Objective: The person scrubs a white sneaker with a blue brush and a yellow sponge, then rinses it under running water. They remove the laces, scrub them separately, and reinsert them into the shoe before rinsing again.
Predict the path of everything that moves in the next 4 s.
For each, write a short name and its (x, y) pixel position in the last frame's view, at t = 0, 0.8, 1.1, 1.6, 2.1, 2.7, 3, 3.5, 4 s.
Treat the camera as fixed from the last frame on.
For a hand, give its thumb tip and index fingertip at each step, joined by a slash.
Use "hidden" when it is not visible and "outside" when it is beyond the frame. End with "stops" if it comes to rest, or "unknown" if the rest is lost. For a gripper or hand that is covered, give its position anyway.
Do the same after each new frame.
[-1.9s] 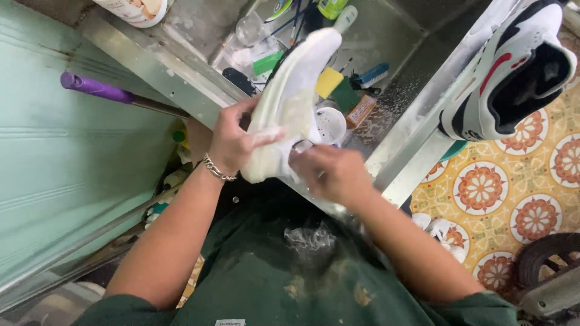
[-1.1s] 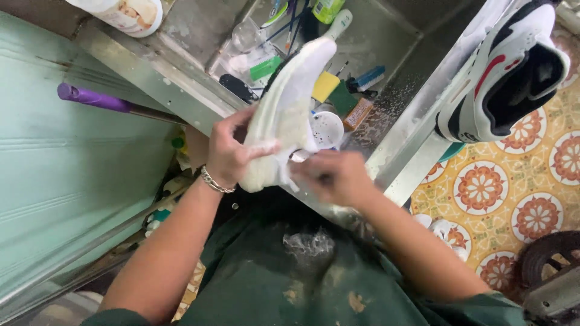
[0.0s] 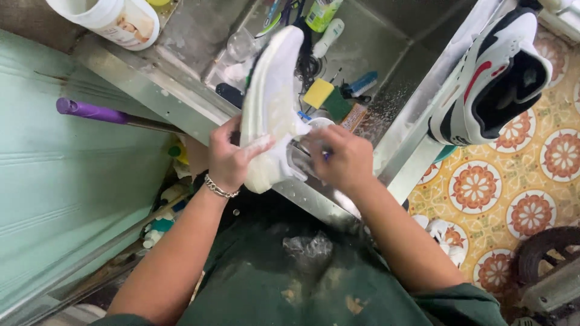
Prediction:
white knit sneaker: (272, 109) (278, 117) (277, 115) (279, 117) (279, 120) (275, 117) (274, 116) (270, 114) (273, 119)
white and grey scrub brush: (313, 145) (308, 158) (297, 160) (296, 160) (298, 164) (299, 163) (309, 144) (310, 142) (312, 139)
left hand: (277, 140)/(264, 125) (278, 148)/(263, 130) (282, 148)/(266, 129) (283, 149)/(267, 130) (281, 151)/(267, 130) (273, 152)/(256, 127) stops
right hand: (306, 156)/(305, 149) (297, 162)/(304, 159) (295, 169)/(299, 168) (292, 168)/(300, 165) (291, 168)/(298, 165) (298, 161)/(301, 156) (296, 160)/(303, 153) (300, 156)/(308, 151) (299, 155)/(305, 152)

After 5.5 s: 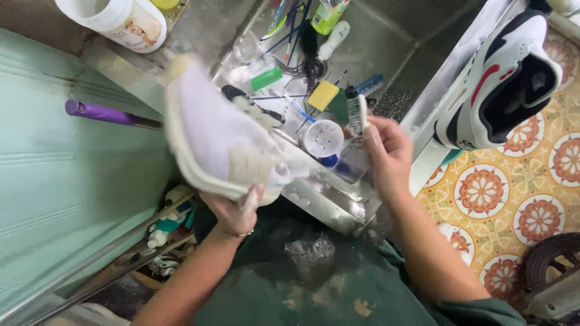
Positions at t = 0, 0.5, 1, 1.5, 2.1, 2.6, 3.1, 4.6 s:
white knit sneaker: (222, 138) (301, 203) (306, 208) (310, 214) (311, 220) (310, 222) (307, 222) (256, 182)
white and grey scrub brush: (360, 120) (339, 115) (350, 120) (346, 141) (309, 150) (304, 158) (311, 158) (251, 124)
left hand: (268, 178)/(220, 155) (262, 189)/(267, 192) (309, 124)/(310, 122) (305, 142)/(314, 131) (312, 145)/(314, 141) (313, 149)/(310, 144) (313, 147)/(310, 148) (244, 130)/(239, 124)
right hand: (362, 131)/(359, 132) (309, 139)/(319, 122) (351, 142)/(341, 139) (346, 144)/(356, 133) (334, 111)/(340, 129) (318, 110)/(326, 125) (323, 115)/(333, 127) (306, 119)/(308, 122)

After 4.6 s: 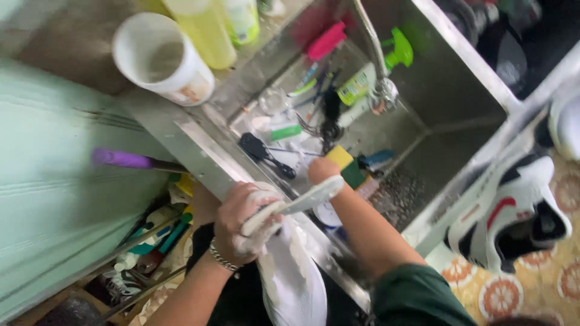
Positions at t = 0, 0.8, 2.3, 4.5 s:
white knit sneaker: (288, 272) (271, 253) (275, 273) (284, 259)
white shoelaces: hidden hidden outside (322, 137)
left hand: (285, 214)/(278, 202) (285, 216)/(278, 207) (278, 213)/(273, 211) (278, 214)/(267, 191)
right hand: (315, 171)/(316, 173) (193, 68)/(206, 74) outside/(477, 15) (427, 111)/(406, 96)

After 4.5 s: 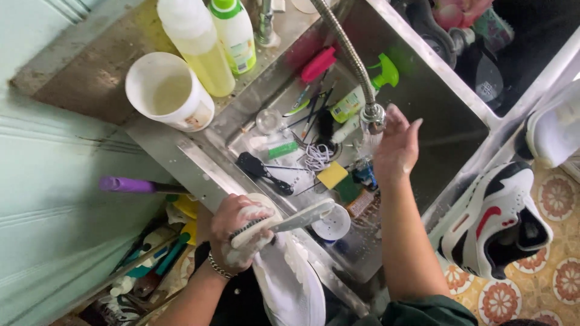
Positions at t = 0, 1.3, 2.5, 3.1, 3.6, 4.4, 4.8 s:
white knit sneaker: (285, 276) (288, 268) (295, 298) (295, 289) (293, 292) stops
white and grey scrub brush: (283, 224) (285, 217) (291, 231) stops
white shoelaces: (316, 157) hidden hidden hidden (351, 154) (489, 125) (396, 132)
black shoelaces: (323, 143) (300, 140) (375, 134) (369, 131) stops
left hand: (278, 233)/(266, 210) (273, 219)/(270, 208) (282, 233)/(278, 222) (279, 231)/(278, 221) (284, 228)/(280, 218) (281, 227)/(281, 216) (287, 228)/(283, 217)
right hand: (412, 127)/(392, 113) (308, 143)/(307, 144) (382, 140)/(395, 131) (335, 165)/(340, 161) (366, 162)/(366, 152) (532, 128)/(537, 120) (412, 140)/(419, 127)

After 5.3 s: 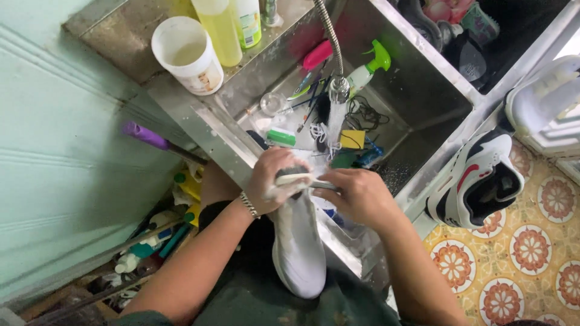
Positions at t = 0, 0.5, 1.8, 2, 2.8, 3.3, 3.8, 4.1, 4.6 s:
white knit sneaker: (297, 235) (309, 252) (319, 264) (316, 267) (320, 263) stops
white and grey scrub brush: (306, 181) (380, 184) (332, 190) (318, 202) (344, 198) (336, 213) (370, 206) (330, 226) (338, 219)
left hand: (310, 181)/(303, 168) (316, 177)/(314, 177) (324, 201)/(327, 193) (325, 202)/(324, 197) (329, 196)/(329, 196) (333, 195)/(335, 193) (329, 203)/(333, 201) (333, 198)/(337, 197) (336, 199)/(338, 193)
right hand: (319, 189)/(318, 174) (385, 195)/(381, 196) (348, 171)/(355, 191) (343, 167)/(354, 186) (350, 185)/(359, 203) (348, 195)/(356, 211) (390, 187)/(397, 214) (361, 189)/(370, 210) (360, 193)/(370, 208)

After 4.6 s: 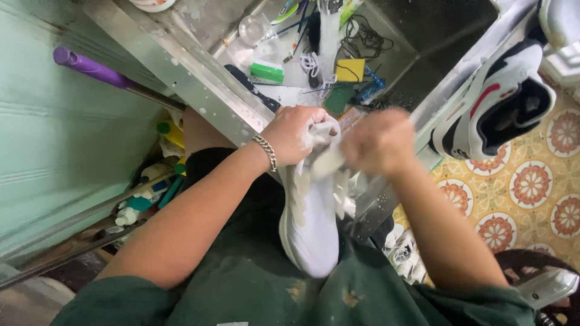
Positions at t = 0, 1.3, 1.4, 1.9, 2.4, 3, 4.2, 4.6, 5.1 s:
white knit sneaker: (310, 206) (310, 206) (310, 206) (314, 210) (313, 213) (317, 202) (341, 36) (361, 22) (379, 23)
white and grey scrub brush: (329, 161) (389, 133) (387, 131) (377, 142) (332, 169) (358, 125) (321, 138) stops
left hand: (327, 139)/(329, 132) (323, 155)/(330, 143) (325, 160)/(334, 144) (333, 145)/(346, 136) (339, 146)/(350, 138) (331, 134)/(339, 121) (344, 50)/(331, 58) (345, 44)/(338, 35) outside/(337, 7)
right hand: (354, 130)/(366, 147) (401, 132)/(387, 161) (396, 140)/(381, 164) (385, 155)/(384, 148) (345, 172)/(351, 163) (357, 146)/(359, 134) (345, 2)/(360, 16) (364, 0)/(394, 14) (365, 20)/(396, 32)

